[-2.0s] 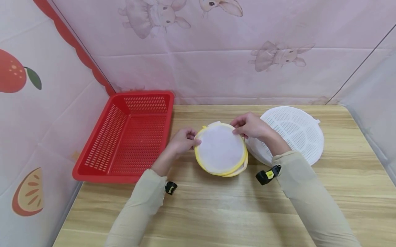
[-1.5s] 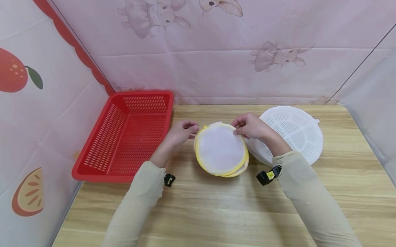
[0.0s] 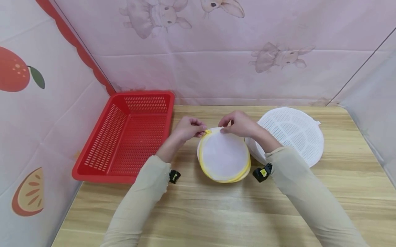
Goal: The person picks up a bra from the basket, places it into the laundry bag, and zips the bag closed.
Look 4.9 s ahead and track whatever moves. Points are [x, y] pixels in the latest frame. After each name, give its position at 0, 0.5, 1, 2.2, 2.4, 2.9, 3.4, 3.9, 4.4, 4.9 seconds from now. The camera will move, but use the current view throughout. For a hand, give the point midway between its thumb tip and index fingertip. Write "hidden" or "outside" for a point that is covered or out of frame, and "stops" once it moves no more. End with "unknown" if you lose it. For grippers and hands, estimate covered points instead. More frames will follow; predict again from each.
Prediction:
white mesh laundry bag with yellow zipper: [224, 155] [224, 156] [225, 154] [214, 153] [216, 154] [215, 156] [215, 156] [220, 151] [218, 147] [215, 147]
left hand: [203, 127] [203, 127] [199, 129] [191, 126] [195, 127] [199, 128] [200, 128] [193, 129] [186, 127] [189, 122]
right hand: [218, 129] [220, 129] [229, 127] [227, 133] [223, 132] [219, 134] [222, 134] [231, 128] [237, 130] [229, 133]

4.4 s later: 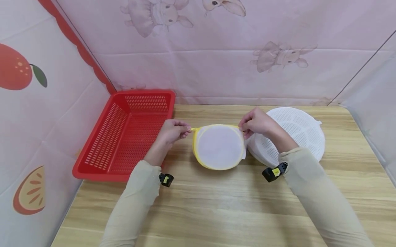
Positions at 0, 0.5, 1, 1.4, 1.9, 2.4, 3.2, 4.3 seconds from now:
left hand: [187, 126] [190, 122] [202, 123] [205, 124] [204, 124] [199, 125] [188, 124] [203, 118]
right hand: [237, 129] [230, 132] [219, 131] [218, 132] [220, 131] [224, 129] [232, 130] [223, 124]

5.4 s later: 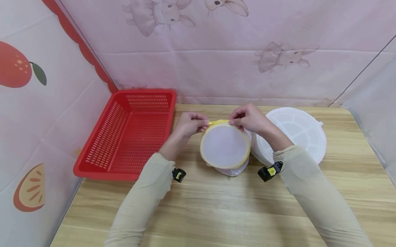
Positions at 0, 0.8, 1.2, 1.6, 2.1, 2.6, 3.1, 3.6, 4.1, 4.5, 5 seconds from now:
left hand: [205, 121] [191, 126] [191, 123] [193, 121] [200, 117] [206, 117] [208, 118] [207, 120] [205, 122] [198, 125] [197, 122]
right hand: [226, 123] [239, 122] [239, 125] [237, 125] [233, 124] [226, 124] [227, 127] [229, 126] [232, 125] [240, 124] [239, 125]

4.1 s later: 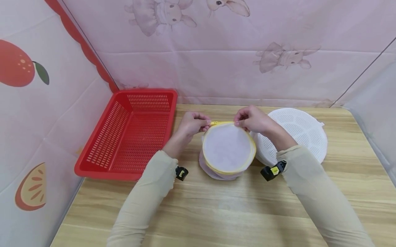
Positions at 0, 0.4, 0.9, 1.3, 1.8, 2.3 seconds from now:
left hand: [207, 121] [199, 125] [198, 122] [202, 120] [203, 118] [201, 126]
right hand: [233, 124] [241, 123] [240, 125] [234, 127] [235, 126] [241, 126]

